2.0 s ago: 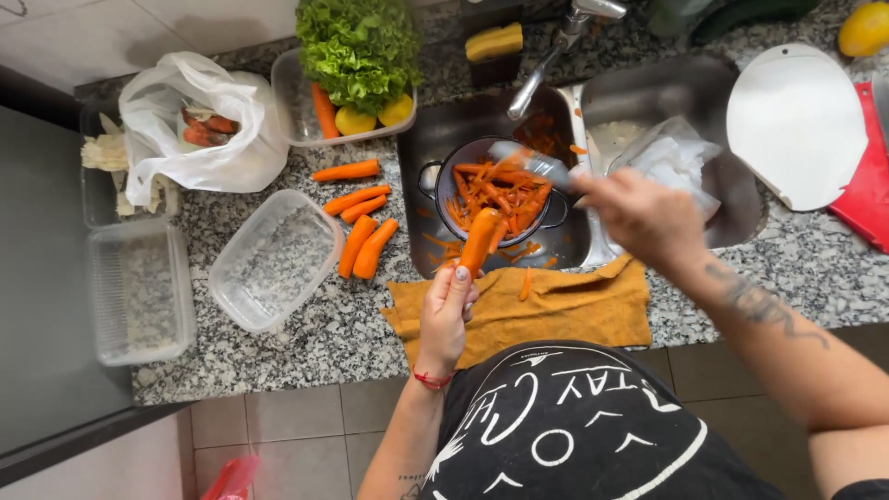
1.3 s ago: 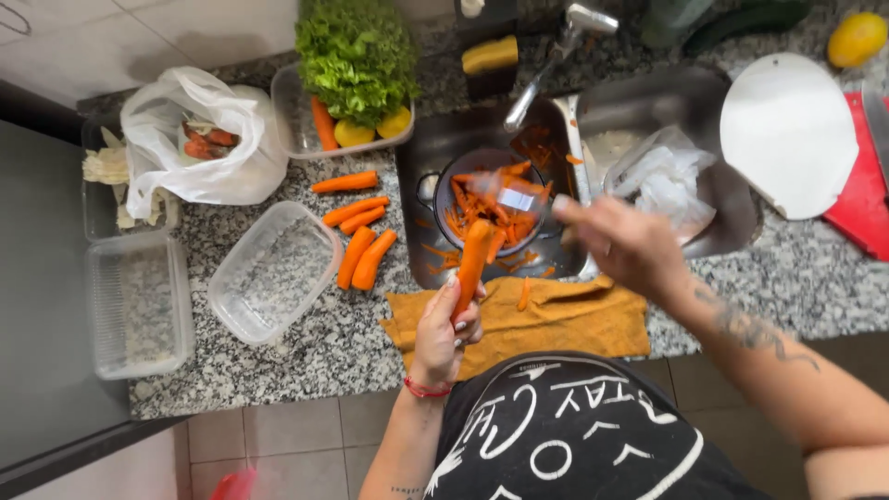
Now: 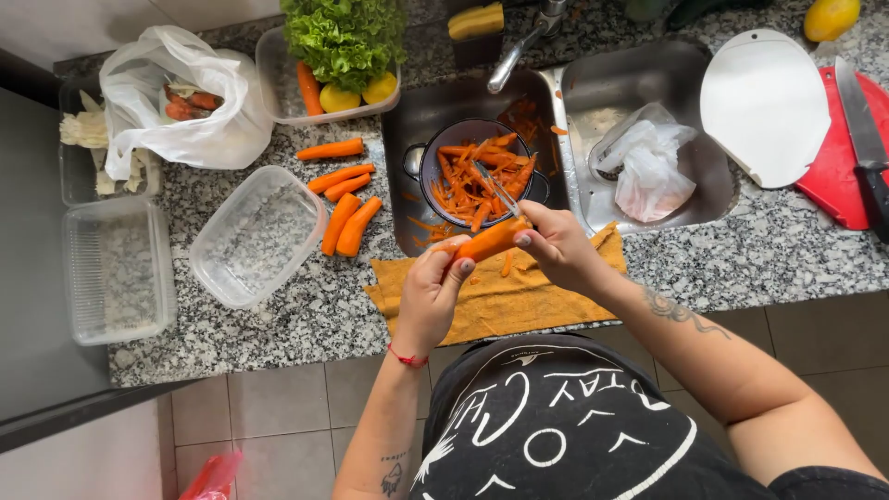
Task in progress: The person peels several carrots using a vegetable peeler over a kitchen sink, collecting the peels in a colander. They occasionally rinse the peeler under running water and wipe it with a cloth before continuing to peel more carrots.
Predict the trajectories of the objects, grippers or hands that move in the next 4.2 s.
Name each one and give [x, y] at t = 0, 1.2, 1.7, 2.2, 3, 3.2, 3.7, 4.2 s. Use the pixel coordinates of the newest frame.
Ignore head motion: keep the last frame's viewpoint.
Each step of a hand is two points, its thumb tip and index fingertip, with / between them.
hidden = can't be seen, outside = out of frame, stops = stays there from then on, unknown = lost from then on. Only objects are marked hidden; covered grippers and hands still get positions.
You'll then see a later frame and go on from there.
black-handled vegetable peeler: [506, 199] [587, 216] [626, 203] [677, 187] [636, 263] [608, 275] [560, 189] [546, 164]
orange carrot: [490, 242] [544, 194] [577, 301] [623, 171] [586, 261] [544, 264] [353, 159] [335, 160]
mustard-yellow cloth: [497, 294] [498, 291] [499, 293] [502, 189] [505, 302] [503, 305] [509, 296] [509, 296]
left hand: [471, 255]/[471, 263] [518, 273]/[511, 250] [418, 343]/[414, 332] [384, 252]/[384, 249] [463, 305]/[458, 286] [492, 276]/[480, 253] [354, 166]/[346, 155] [477, 219]/[465, 212]
right hand: [512, 236]/[525, 244] [574, 203]/[568, 210] [614, 295]/[615, 293] [657, 182]/[630, 190] [626, 256]/[617, 264] [577, 252]/[576, 248] [560, 214]/[571, 197] [566, 186]/[562, 162]

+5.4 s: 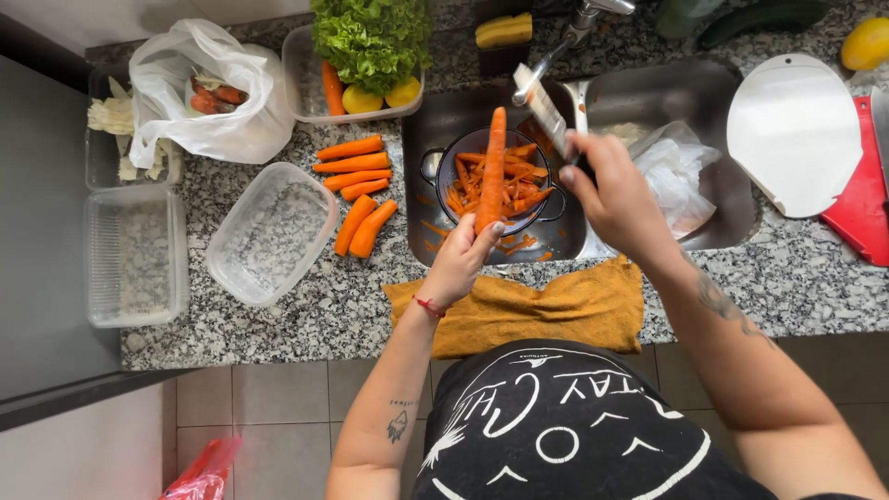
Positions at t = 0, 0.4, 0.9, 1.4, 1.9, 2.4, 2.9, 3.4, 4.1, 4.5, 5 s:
black-handled vegetable peeler: [554, 128] [535, 202] [508, 229] [552, 156] [500, 244] [529, 195] [574, 131] [529, 172] [526, 179] [493, 232] [491, 228]
long orange carrot: [492, 178] [498, 199] [463, 213] [488, 225] [477, 218] [465, 231] [471, 219] [460, 219] [470, 225] [473, 213] [471, 210]
left hand: [501, 225]/[499, 233] [489, 250]/[487, 256] [462, 256]/[477, 242] [492, 264]/[486, 264] [471, 253]/[475, 249] [452, 251]/[461, 240] [468, 251]/[465, 234] [466, 256]/[450, 235] [469, 260]/[453, 241] [462, 252]/[460, 238] [456, 245]/[465, 237]
right hand: [558, 176]/[567, 145] [571, 224]/[553, 200] [540, 247]/[530, 219] [582, 180]/[579, 166] [535, 260]/[528, 238] [554, 219]/[552, 204] [594, 162]/[594, 145] [555, 201]/[550, 188] [553, 196]/[552, 187] [530, 242]/[527, 231] [530, 242]/[523, 228]

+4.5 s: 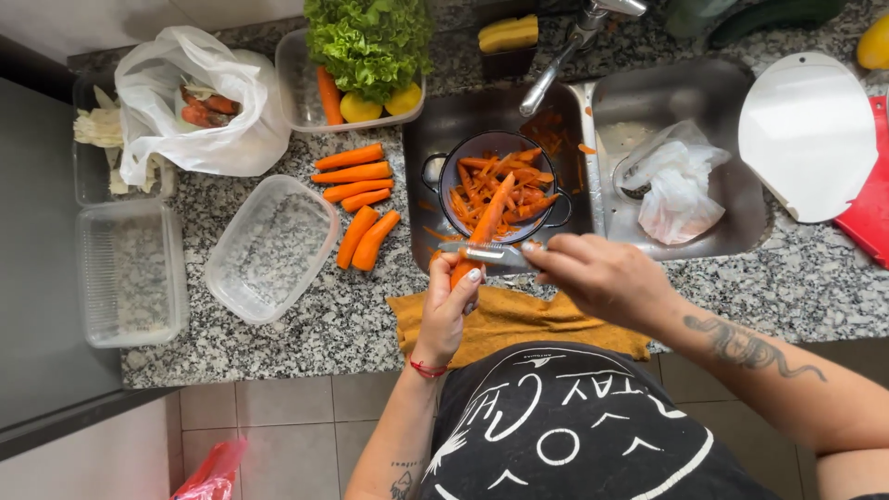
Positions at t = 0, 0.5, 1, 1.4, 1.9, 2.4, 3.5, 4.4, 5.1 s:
black-handled vegetable peeler: [506, 256] [503, 251] [506, 255] [546, 181] [559, 154] [565, 145] [555, 154] [519, 182] [523, 219]
long orange carrot: [483, 232] [481, 230] [478, 231] [468, 229] [468, 231] [464, 234] [476, 241] [498, 247] [465, 269]
left hand: [473, 273]/[470, 258] [467, 267]/[475, 257] [456, 266]/[476, 263] [451, 263]/[480, 255] [450, 264]/[474, 254] [450, 266]/[474, 251] [455, 263]/[489, 271] [468, 268]/[488, 272] [469, 220]/[473, 194]
right hand: [545, 266]/[541, 254] [545, 265]/[537, 251] [544, 266]/[538, 250] [570, 215]/[566, 203] [580, 192]/[577, 174] [583, 181]/[585, 159] [577, 190]/[579, 175] [533, 198]/[532, 220] [494, 246]/[496, 214]

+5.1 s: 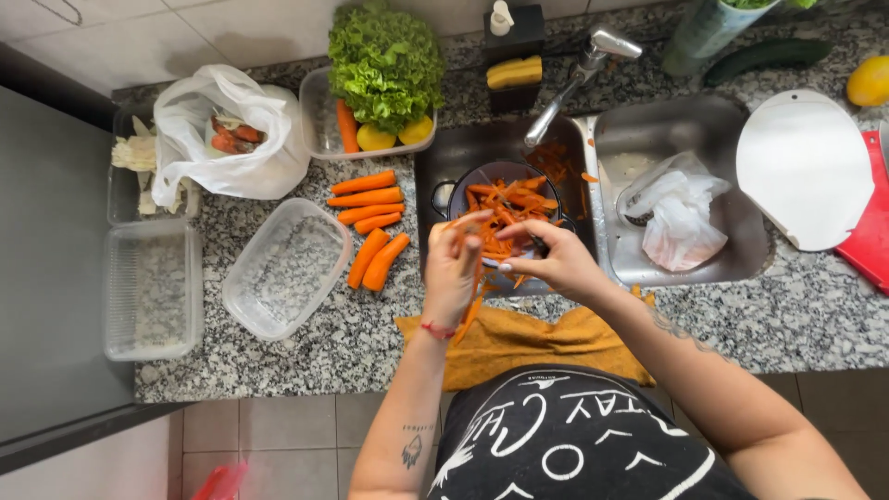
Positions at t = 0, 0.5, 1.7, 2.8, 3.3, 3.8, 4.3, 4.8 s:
black-handled vegetable peeler: [528, 239] [557, 168] [518, 253] [520, 246] [555, 182] [562, 178] [585, 166] [560, 174]
long orange carrot: [472, 285] [508, 222] [496, 240] [486, 245] [490, 246] [486, 246] [489, 248] [502, 254]
left hand: [477, 238]/[480, 214] [506, 247]/[510, 250] [481, 264]/[503, 278] [471, 262]/[494, 276] [473, 269]/[494, 285] [467, 268]/[489, 287] [465, 269]/[489, 292] [478, 272]/[503, 294]
right hand: [500, 264]/[502, 234] [565, 203]/[565, 180] [558, 267]/[537, 243] [552, 260]/[535, 236] [585, 215]/[567, 194] [586, 212]/[570, 186] [603, 200]/[593, 184] [574, 201]/[562, 173]

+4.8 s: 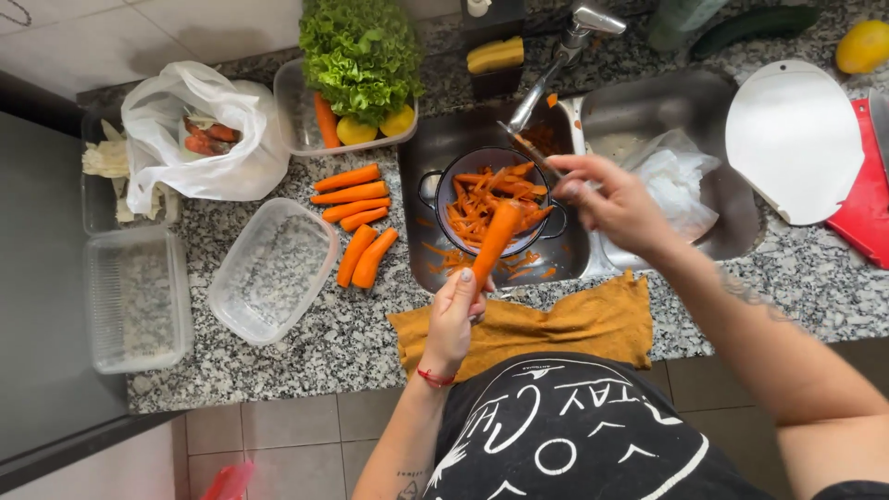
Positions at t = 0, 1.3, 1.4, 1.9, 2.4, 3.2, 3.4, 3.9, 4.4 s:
black-handled vegetable peeler: [545, 164] [540, 186] [537, 181] [498, 244] [557, 160] [549, 175] [501, 248] [547, 181] [503, 247]
right hand: [561, 190]/[547, 163] [568, 212]/[546, 187] [565, 219]/[543, 195] [544, 249]/[517, 230] [569, 194]/[552, 168] [573, 211]/[546, 187] [550, 251]/[515, 237] [562, 207]/[555, 200] [540, 253]/[527, 248]

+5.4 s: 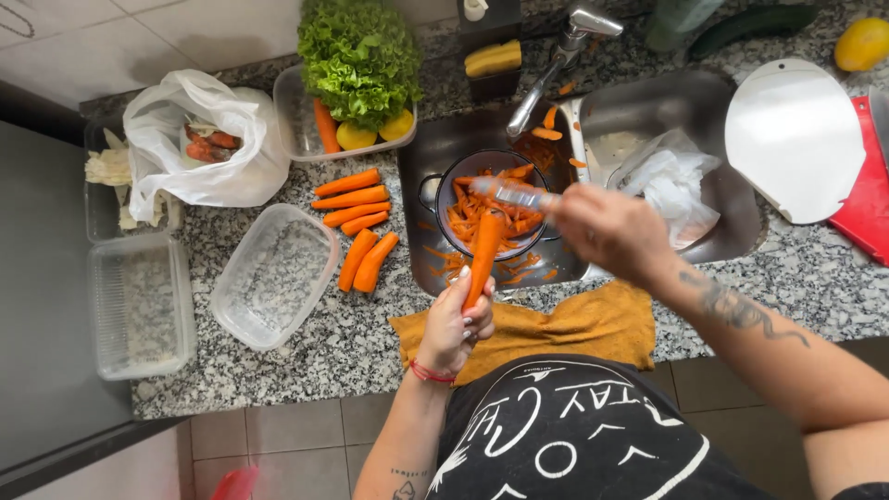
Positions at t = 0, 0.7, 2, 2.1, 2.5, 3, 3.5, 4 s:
black-handled vegetable peeler: [533, 200] [550, 183] [521, 191] [522, 190] [538, 232] [548, 223] [565, 219] [556, 253]
long orange carrot: [482, 261] [486, 264] [502, 235] [504, 234] [481, 230] [346, 173] [319, 176] [319, 176]
left hand: [467, 263]/[494, 286] [468, 268]/[493, 293] [500, 257]/[479, 250] [502, 255]/[480, 247] [490, 246]/[465, 227] [360, 173]/[360, 167] [482, 290]/[459, 285] [467, 323]/[465, 314]
right hand: [556, 221]/[554, 219] [564, 202]/[558, 184] [536, 208]/[537, 247] [536, 207]/[538, 246] [536, 210]/[532, 243] [562, 249]/[556, 220] [567, 254]/[579, 249] [558, 293]/[565, 280]

